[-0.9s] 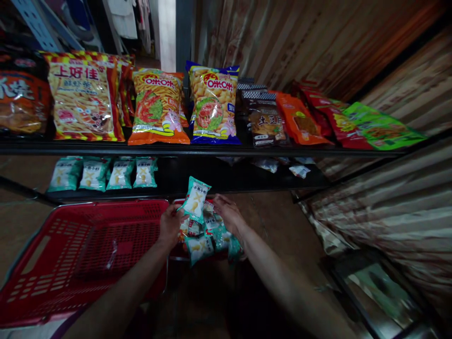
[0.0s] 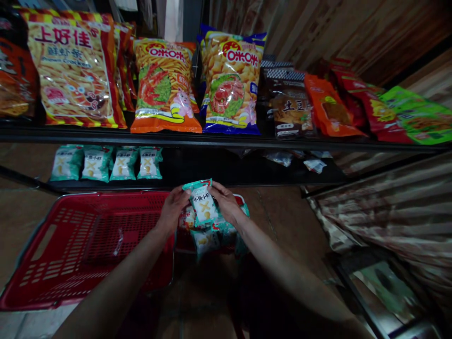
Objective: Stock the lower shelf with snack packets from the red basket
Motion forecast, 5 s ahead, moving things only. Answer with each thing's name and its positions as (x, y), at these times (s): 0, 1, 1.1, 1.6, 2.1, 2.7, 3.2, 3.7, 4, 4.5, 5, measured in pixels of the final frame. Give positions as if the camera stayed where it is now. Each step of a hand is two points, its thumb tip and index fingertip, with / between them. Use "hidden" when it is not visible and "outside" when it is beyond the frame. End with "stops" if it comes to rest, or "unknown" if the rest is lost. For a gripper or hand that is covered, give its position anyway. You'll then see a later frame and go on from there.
small teal and white snack packet: (203, 202) (194, 199) (194, 200) (193, 201) (195, 193) (194, 193) (189, 192) (196, 192) (197, 195) (200, 187) (205, 190)
left hand: (192, 192)/(189, 188) (182, 186)/(179, 184) (184, 186)/(181, 184) (181, 185)/(178, 194) (178, 184)/(176, 185) (183, 188)/(182, 188) (177, 185)/(176, 187) (188, 190)/(190, 190) (190, 195)/(192, 192) (195, 202)/(192, 193) (200, 208)/(197, 193)
right hand: (207, 188)/(206, 183) (203, 204)/(200, 195) (203, 205)/(200, 194) (204, 205)/(200, 194) (205, 199)/(203, 191) (204, 197)/(204, 191) (204, 201)/(205, 195) (205, 199)/(214, 198) (205, 200)/(212, 191) (202, 201)/(211, 187) (216, 184)/(213, 185)

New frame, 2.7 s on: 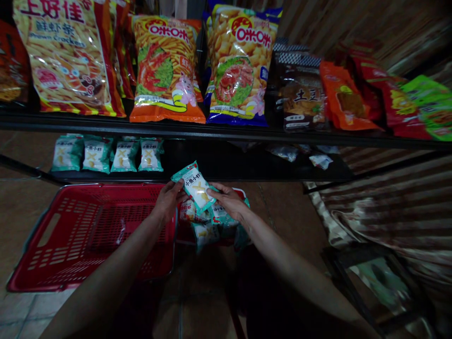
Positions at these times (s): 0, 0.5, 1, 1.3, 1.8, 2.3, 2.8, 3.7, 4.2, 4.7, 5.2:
small teal and white snack packet: (196, 186) (190, 185) (197, 185) (199, 188) (202, 180) (207, 183) (210, 188) (210, 184) (206, 179) (191, 178) (199, 178)
left hand: (184, 180)/(184, 180) (178, 177)/(178, 180) (189, 183)/(191, 183) (191, 188)/(193, 185) (197, 195)/(193, 186) (201, 201)/(198, 187) (203, 206)/(202, 190) (208, 211)/(212, 193) (200, 200)/(199, 190) unknown
right hand: (206, 190)/(205, 184) (206, 194)/(207, 188) (206, 193)/(215, 192) (206, 193)/(214, 184) (204, 194)/(213, 180) (219, 178)/(215, 178) (216, 180)/(216, 180) (217, 179)/(217, 178) (218, 178)/(216, 178) (203, 191)/(204, 192) (207, 191)/(210, 183)

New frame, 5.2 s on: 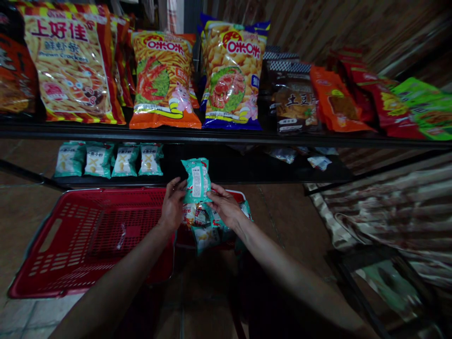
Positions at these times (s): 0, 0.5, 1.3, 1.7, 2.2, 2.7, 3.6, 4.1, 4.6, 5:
small teal and white snack packet: (197, 181) (192, 191) (192, 189) (192, 189) (192, 197) (192, 197) (197, 189) (194, 187) stops
left hand: (186, 191)/(180, 180) (173, 177)/(172, 182) (173, 181)/(167, 185) (173, 178)/(167, 182) (179, 180)/(175, 180) (174, 177)/(169, 180) (194, 190)/(185, 187) (192, 188)/(185, 183) (193, 189)/(186, 183) (193, 189)/(186, 179)
right hand: (205, 193)/(209, 185) (204, 199)/(204, 190) (206, 197)/(211, 197) (206, 198)/(210, 197) (207, 201)/(213, 200) (209, 198)/(216, 200) (210, 197)/(216, 200) (210, 195)/(215, 200) (210, 196)/(218, 199) (210, 197)/(216, 195)

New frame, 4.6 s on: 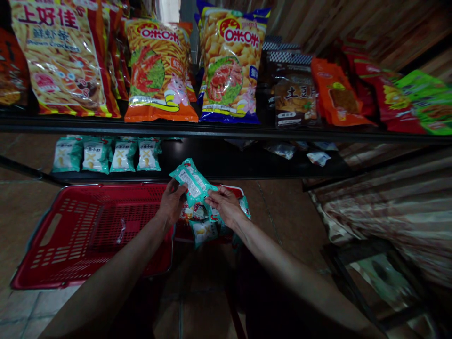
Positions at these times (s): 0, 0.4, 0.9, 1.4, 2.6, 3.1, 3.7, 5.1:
left hand: (190, 184)/(183, 178) (190, 184)/(184, 174) (180, 176)/(169, 167) (178, 172)/(174, 174) (176, 180)/(170, 177) (175, 176)/(172, 179) (173, 173)/(168, 177) (187, 182)/(184, 176)
right hand: (207, 190)/(216, 193) (208, 192)/(213, 189) (211, 189)/(212, 189) (206, 196)/(204, 197) (214, 187)/(214, 183) (213, 192)/(208, 181) (210, 191)/(210, 201) (204, 194)/(206, 199)

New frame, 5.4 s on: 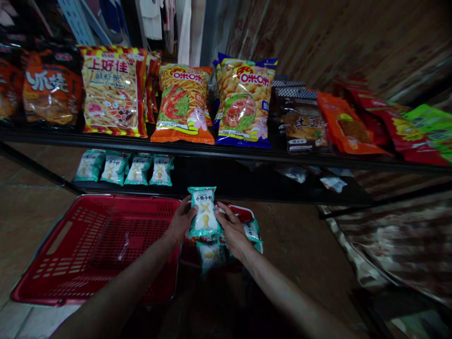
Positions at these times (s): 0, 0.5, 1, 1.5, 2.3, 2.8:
small teal and white snack packet: (204, 212) (194, 175) (190, 161) (190, 163) (187, 160) (184, 158)
left hand: (200, 205)/(195, 196) (189, 171)/(187, 165) (188, 166)/(187, 157) (186, 168)/(186, 160) stops
right hand: (216, 209)/(216, 203) (196, 173)/(202, 169) (191, 163)/(195, 160) (192, 164)/(197, 161) (190, 158)/(191, 157) (189, 159)/(191, 159)

